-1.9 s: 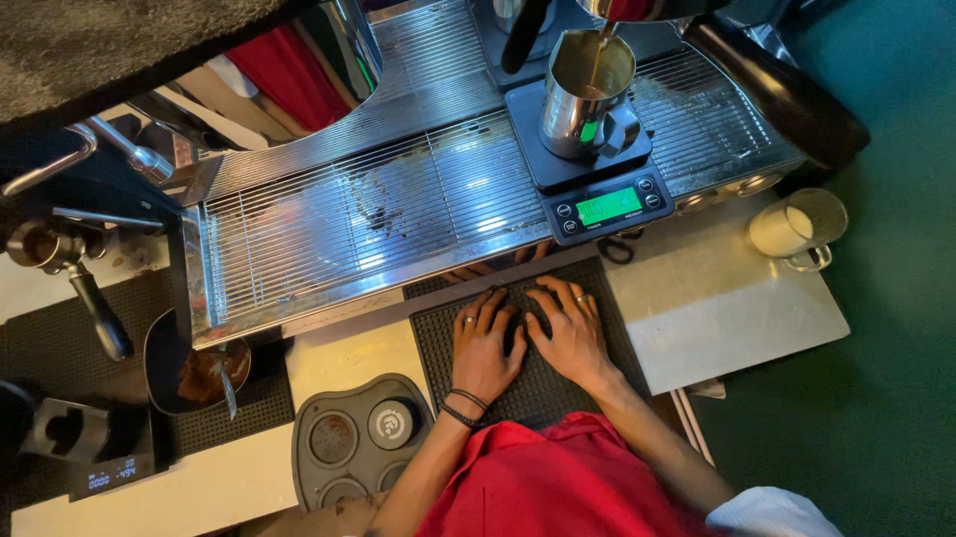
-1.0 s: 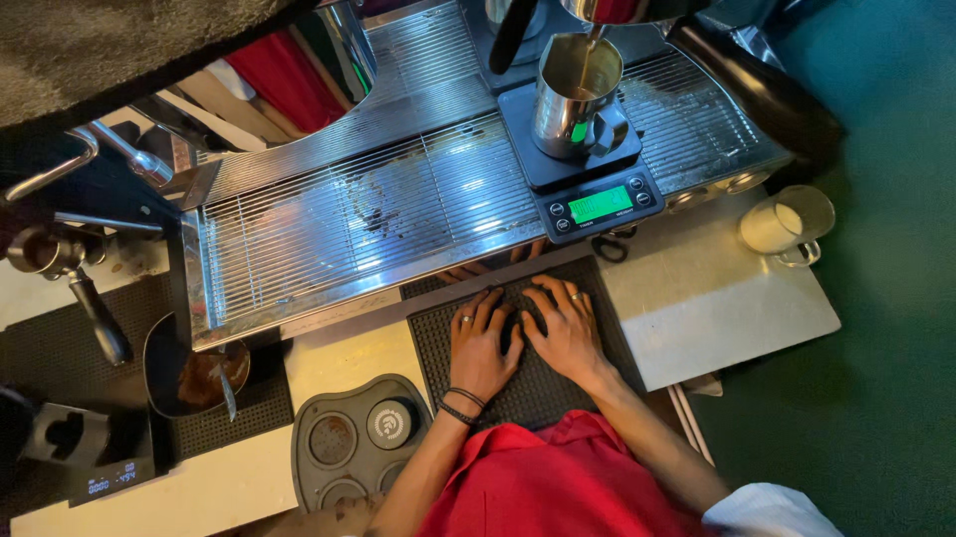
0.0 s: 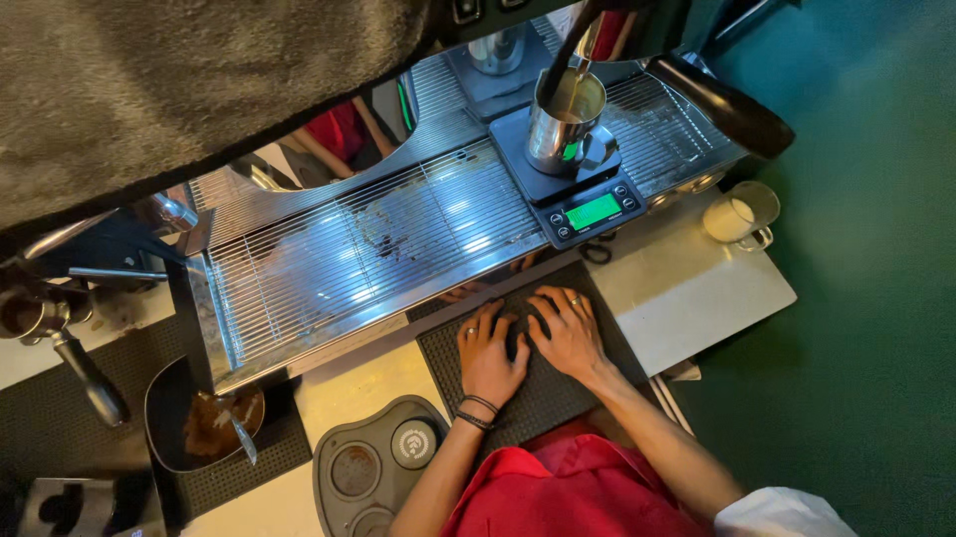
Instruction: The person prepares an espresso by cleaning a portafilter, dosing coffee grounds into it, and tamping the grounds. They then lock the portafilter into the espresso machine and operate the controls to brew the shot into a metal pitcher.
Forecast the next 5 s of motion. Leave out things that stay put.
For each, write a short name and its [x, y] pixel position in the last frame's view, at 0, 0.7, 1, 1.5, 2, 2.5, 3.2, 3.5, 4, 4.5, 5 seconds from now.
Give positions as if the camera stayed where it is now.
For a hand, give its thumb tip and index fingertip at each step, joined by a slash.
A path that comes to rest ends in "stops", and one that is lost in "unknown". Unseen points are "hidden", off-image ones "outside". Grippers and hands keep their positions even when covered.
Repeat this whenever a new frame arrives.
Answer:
left hand: [522, 339]/[515, 320] [524, 340]/[516, 322] [523, 340]/[516, 322] [522, 341]/[515, 321] [526, 337]/[517, 321] [578, 303]/[577, 287] [648, 208]/[652, 189] [663, 205]/[666, 184] [691, 181]/[703, 152] [785, 143]/[786, 99] [747, 160]/[745, 115]
right hand: [532, 317]/[530, 302] [534, 314]/[532, 302] [536, 316]/[533, 302] [535, 321]/[533, 305] [542, 319]/[537, 305] [608, 292]/[603, 271] [765, 182]/[773, 154] [767, 177]/[775, 149] [813, 115]/[829, 82] outside outside

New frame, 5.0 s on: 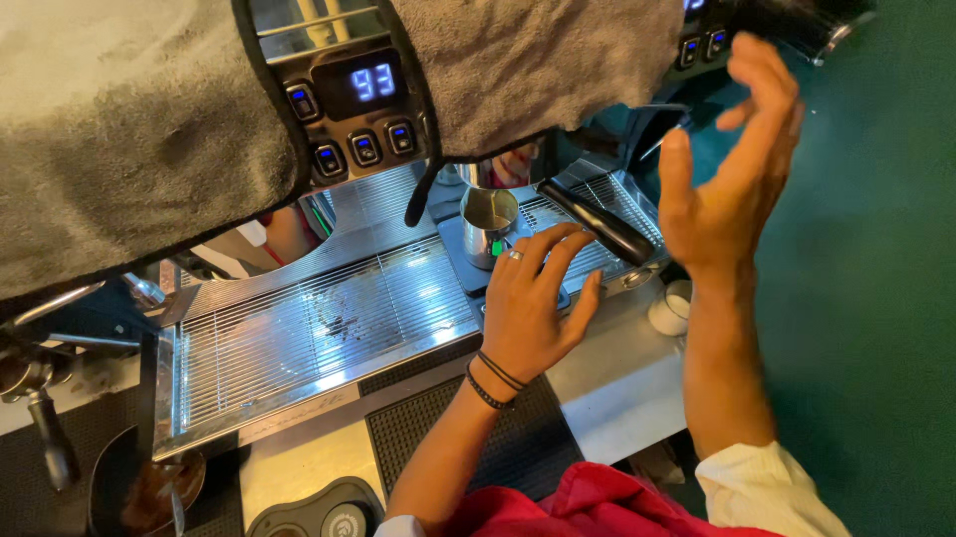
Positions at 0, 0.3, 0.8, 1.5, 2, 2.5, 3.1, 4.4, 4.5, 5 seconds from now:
black-handled steel portafilter: [569, 204] [569, 204] [569, 204] [569, 204] [569, 204] [566, 208] [510, 222] [462, 214] [470, 224] [527, 279]
black scale with green display: [475, 273] [475, 273] [506, 278] [439, 307] [426, 308] stops
small steel pitcher: [490, 227] [490, 227] [494, 227] [424, 252] [406, 255] stops
left hand: [597, 272]/[589, 236] [532, 315]/[526, 286] [497, 344]/[479, 321] [442, 364]/[412, 346] [449, 367]/[430, 350] [539, 310]/[532, 293] [523, 331]/[512, 318] [502, 366]/[500, 354] [502, 367]/[498, 354] [509, 380]/[504, 369]
right hand: [682, 125]/[726, 66] [559, 312]/[566, 288] [550, 323]/[555, 288] [481, 349]/[482, 315] [526, 313]/[526, 295] [607, 187]/[568, 219] [512, 217]/[503, 234] [443, 223]/[443, 216] [454, 237]/[450, 228] [510, 297]/[503, 294]

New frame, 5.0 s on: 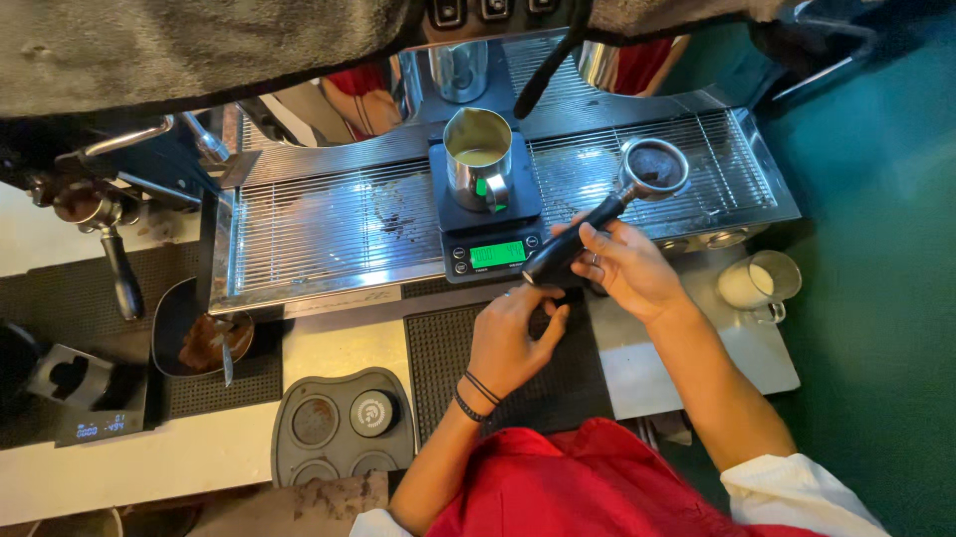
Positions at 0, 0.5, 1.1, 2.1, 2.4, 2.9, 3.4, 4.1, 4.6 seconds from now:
black-handled steel portafilter: [611, 209] [614, 258] [322, 495] outside outside [281, 524] [321, 493] [273, 521] [265, 525]
brown cleaning cloth: hidden hidden [162, 521] [162, 521] [162, 521] [262, 451] [254, 496] [229, 508] [219, 507]
left hand: [565, 311]/[561, 299] [548, 349]/[541, 337] [267, 486]/[270, 480] outside outside [270, 466]/[263, 468] [265, 513]/[271, 516] [265, 529]/[264, 532] [259, 529]/[259, 529]
right hand: [583, 226]/[573, 221] [586, 282]/[577, 272] outside/[334, 524] outside outside [291, 522]/[288, 535] [326, 492]/[325, 494] [276, 521]/[276, 521] [269, 531]/[267, 528]

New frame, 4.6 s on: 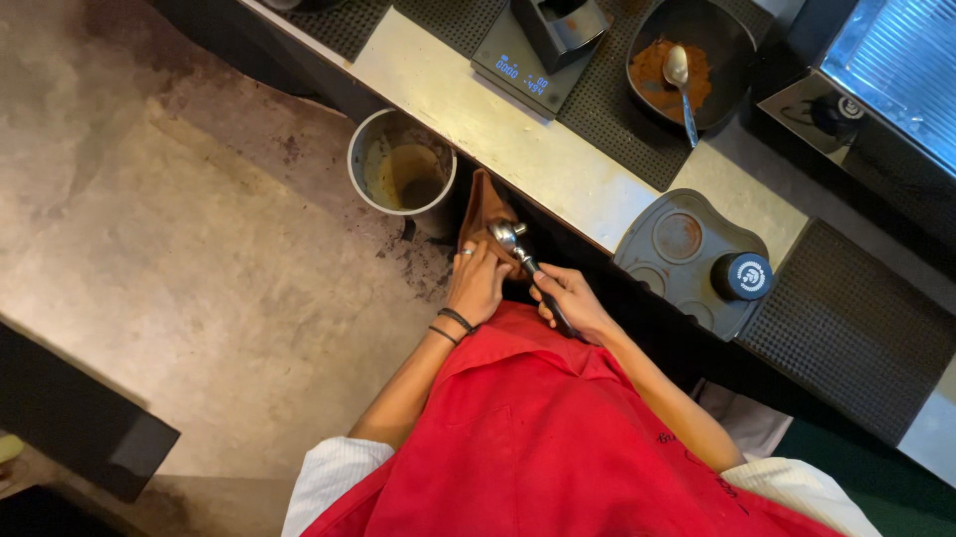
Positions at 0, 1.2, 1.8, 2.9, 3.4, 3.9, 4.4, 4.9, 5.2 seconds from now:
black-handled steel portafilter: [530, 270] [536, 270] [542, 270] [559, 258] [548, 264] [601, 277] [944, 176] outside outside
brown cleaning cloth: [485, 221] [473, 226] [461, 254] [505, 244] [495, 230] [480, 193] stops
left hand: [510, 267]/[499, 264] [488, 266]/[509, 246] [434, 217]/[441, 217] [501, 238]/[500, 238] [491, 234]/[490, 234] [503, 212]/[494, 204] [795, 181]/[802, 174] [898, 178]/[901, 161] [892, 171]/[895, 153]
right hand: [536, 278]/[521, 272] [544, 277]/[527, 268] [554, 278]/[532, 274] [574, 267]/[544, 265] [562, 276]/[535, 271] [619, 288]/[585, 284] [894, 218]/[945, 184] outside outside

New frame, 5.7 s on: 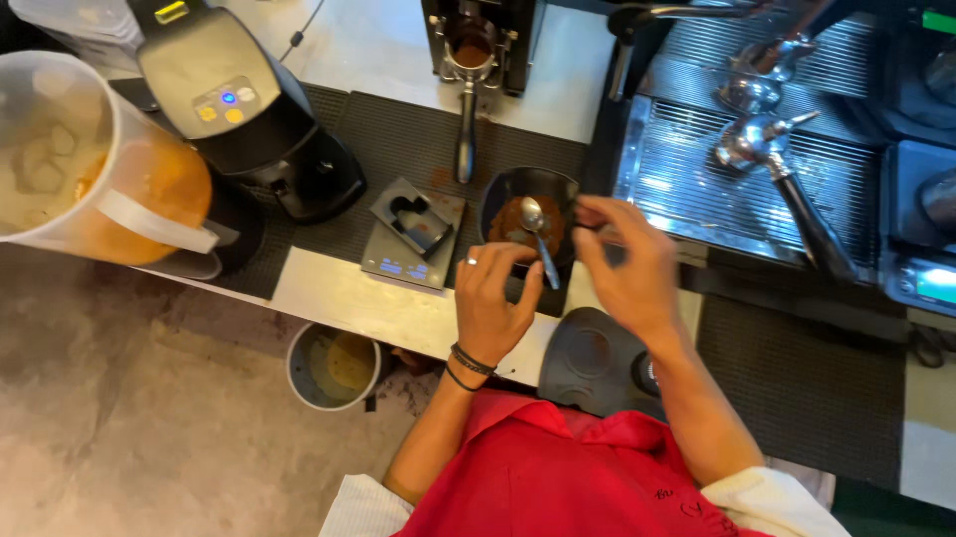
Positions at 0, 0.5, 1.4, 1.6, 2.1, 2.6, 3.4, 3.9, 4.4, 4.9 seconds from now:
black-handled portafilter with fresh grounds: [469, 94] [480, 93] [444, 215] [430, 230] [424, 240] stops
metal spoon: [539, 236] [539, 236] [539, 236] [539, 236] [539, 236] [540, 236] [568, 238] [558, 226] [570, 242] [555, 227]
left hand: [539, 264]/[536, 257] [398, 251]/[392, 245] [391, 252]/[386, 245] [385, 256]/[377, 251] [392, 279]/[385, 272] [386, 280]/[381, 273] [426, 285]/[420, 278] stops
right hand: [579, 229]/[580, 201] [465, 112]/[495, 108] [463, 248]/[456, 249] [449, 262]/[445, 266] [445, 262]/[453, 239] [499, 256]/[500, 239] [565, 270]/[578, 267] [564, 239]/[553, 231] [585, 249]/[574, 244] [576, 228]/[564, 225]

